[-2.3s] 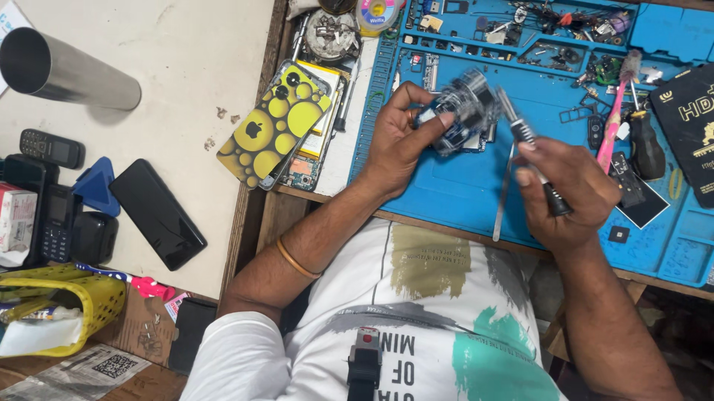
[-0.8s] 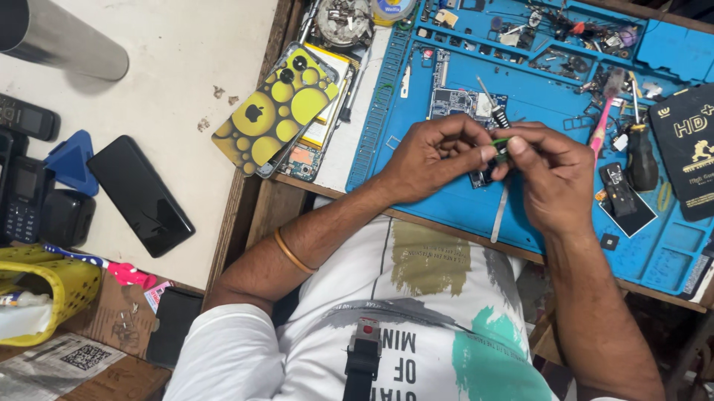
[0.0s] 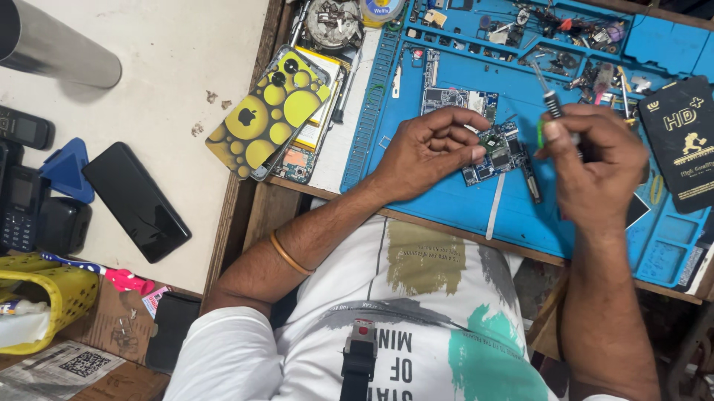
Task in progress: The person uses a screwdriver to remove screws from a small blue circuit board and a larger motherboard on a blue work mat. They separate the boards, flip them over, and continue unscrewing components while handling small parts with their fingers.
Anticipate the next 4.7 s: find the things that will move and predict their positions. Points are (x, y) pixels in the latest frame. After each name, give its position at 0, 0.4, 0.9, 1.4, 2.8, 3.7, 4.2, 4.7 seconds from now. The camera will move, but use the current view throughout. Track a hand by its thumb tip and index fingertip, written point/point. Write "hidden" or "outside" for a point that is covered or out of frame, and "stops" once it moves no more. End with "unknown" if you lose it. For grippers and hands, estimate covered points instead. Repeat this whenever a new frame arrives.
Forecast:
black and white screwdriver: (553, 107) (680, 59) (604, 55) (515, 110) (565, 78) (597, 85) (505, 122) (509, 122)
blue L-shaped circuit board: (494, 154) (494, 154) (494, 154) (494, 154) (549, 108) (559, 118) stops
small narrow dark green circuit board: (489, 136) (484, 128) (485, 118) (498, 141) (456, 87) (449, 82) (497, 144) (505, 137)
green wire loop: (541, 134) (572, 124) (616, 110) (671, 92) stops
blue motherboard with silver slots: (457, 104) (457, 104) (457, 104) (457, 104) (457, 104) (451, 121) (436, 115) (436, 115)
left hand: (477, 154)/(485, 127) (464, 136)/(474, 119) (469, 136)/(478, 111) (480, 159)/(487, 138) (441, 103)/(449, 94) (433, 98)/(441, 93) (480, 150)/(482, 150) (483, 153)/(490, 145)
right hand: (552, 124)/(551, 127) (631, 113)/(649, 94) (599, 98)/(602, 93) (516, 136)/(515, 131) (534, 133)/(563, 106) (560, 114)/(569, 103) (512, 147)/(507, 141) (515, 143)/(512, 146)

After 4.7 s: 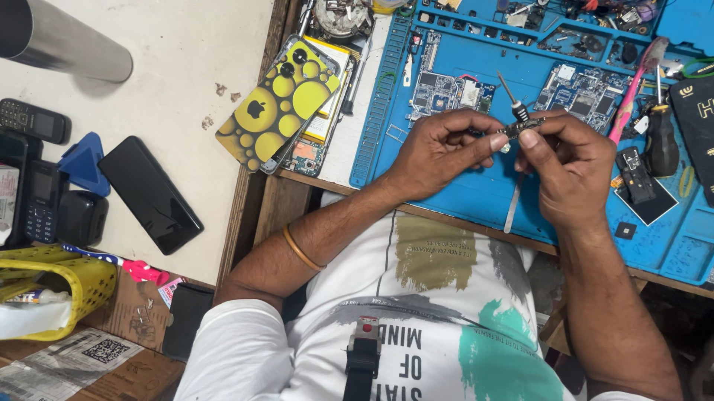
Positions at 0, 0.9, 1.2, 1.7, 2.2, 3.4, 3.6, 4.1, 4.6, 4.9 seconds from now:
black and white screwdriver: (521, 114) (586, 161) (551, 167) (546, 180) (551, 145) (501, 194) (512, 188) (552, 173) (551, 166) (583, 161)
small narrow dark green circuit board: (517, 129) (492, 111) (493, 111) (486, 107) (499, 133) (472, 163) (468, 150) (493, 108) stops
left hand: (493, 145)/(500, 137) (475, 124)/(478, 121) (476, 125)/(478, 123) (470, 118)/(474, 118) (484, 143)/(482, 138) (471, 177)/(479, 165) (459, 148)/(476, 137) (477, 109)/(489, 105) (475, 110)/(487, 108) (478, 116)/(489, 107)
right hand: (526, 135)/(524, 138) (578, 156)/(574, 145) (536, 155)/(543, 147) (530, 164)/(534, 157) (530, 143)/(546, 132) (482, 189)/(495, 174) (490, 184)/(503, 170) (535, 160)/(544, 146) (540, 148)/(542, 141) (570, 145)/(571, 133)

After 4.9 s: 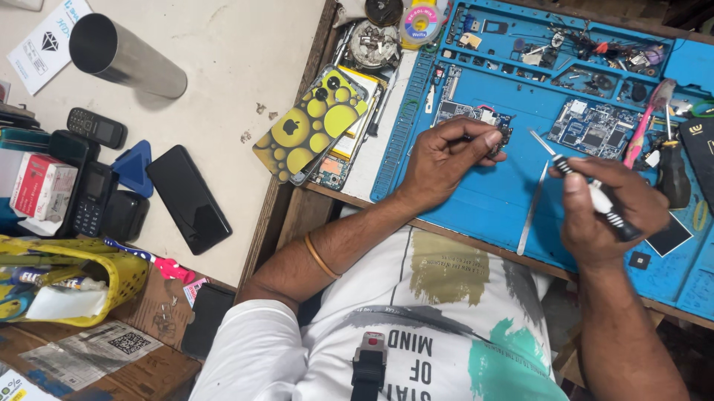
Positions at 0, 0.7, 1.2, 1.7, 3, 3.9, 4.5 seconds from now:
black and white screwdriver: (586, 187) (574, 189) (571, 186) (564, 175) (561, 201) (566, 199) (575, 188)
small narrow dark green circuit board: (499, 138) (506, 144) (489, 134) (517, 173) (518, 143) stops
left hand: (488, 142)/(499, 135) (496, 150)/(506, 144) (478, 131)/(484, 134) (509, 166)/(508, 171) (494, 146)/(500, 150) (499, 148)/(502, 148) (501, 152)/(502, 147)
right hand: (573, 171)/(575, 161) (562, 171)/(562, 168) (557, 170)/(558, 163) (535, 168)/(548, 158) (538, 182)/(548, 175) (542, 177)/(553, 169) (555, 171)/(559, 167)

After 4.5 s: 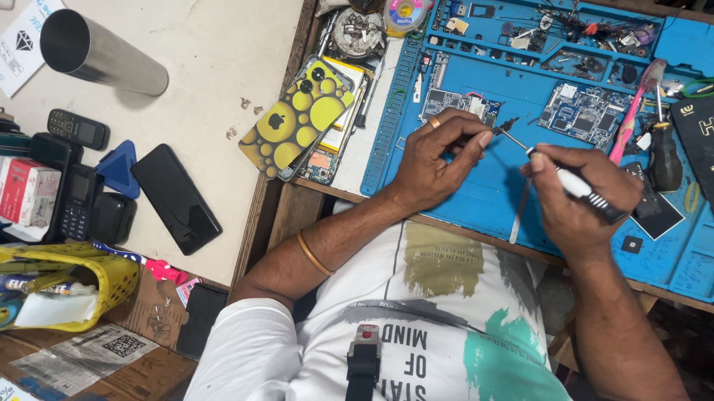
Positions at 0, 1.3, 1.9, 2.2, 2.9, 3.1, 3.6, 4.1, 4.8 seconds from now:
black and white screwdriver: (561, 175) (563, 183) (516, 189) (513, 188) (572, 146) (560, 154) (563, 176) (569, 172) (600, 184)
small narrow dark green circuit board: (501, 127) (480, 122) (444, 156) (448, 138) (509, 153) (507, 161) (499, 161) (505, 154) (492, 152)
left hand: (487, 141)/(487, 135) (480, 134)/(474, 139) (438, 167)/(438, 166) (440, 150)/(439, 151) (502, 166)/(497, 159) (498, 173)/(496, 164) (492, 173)/(494, 148) (495, 176)/(503, 154) (483, 164)/(480, 167)
right hand: (540, 158)/(544, 154) (530, 163)/(542, 155) (491, 180)/(491, 170) (488, 187)/(480, 170) (553, 150)/(548, 130) (539, 160)/(531, 138) (525, 175)/(531, 164) (516, 164)/(533, 163) (597, 174)/(576, 174)

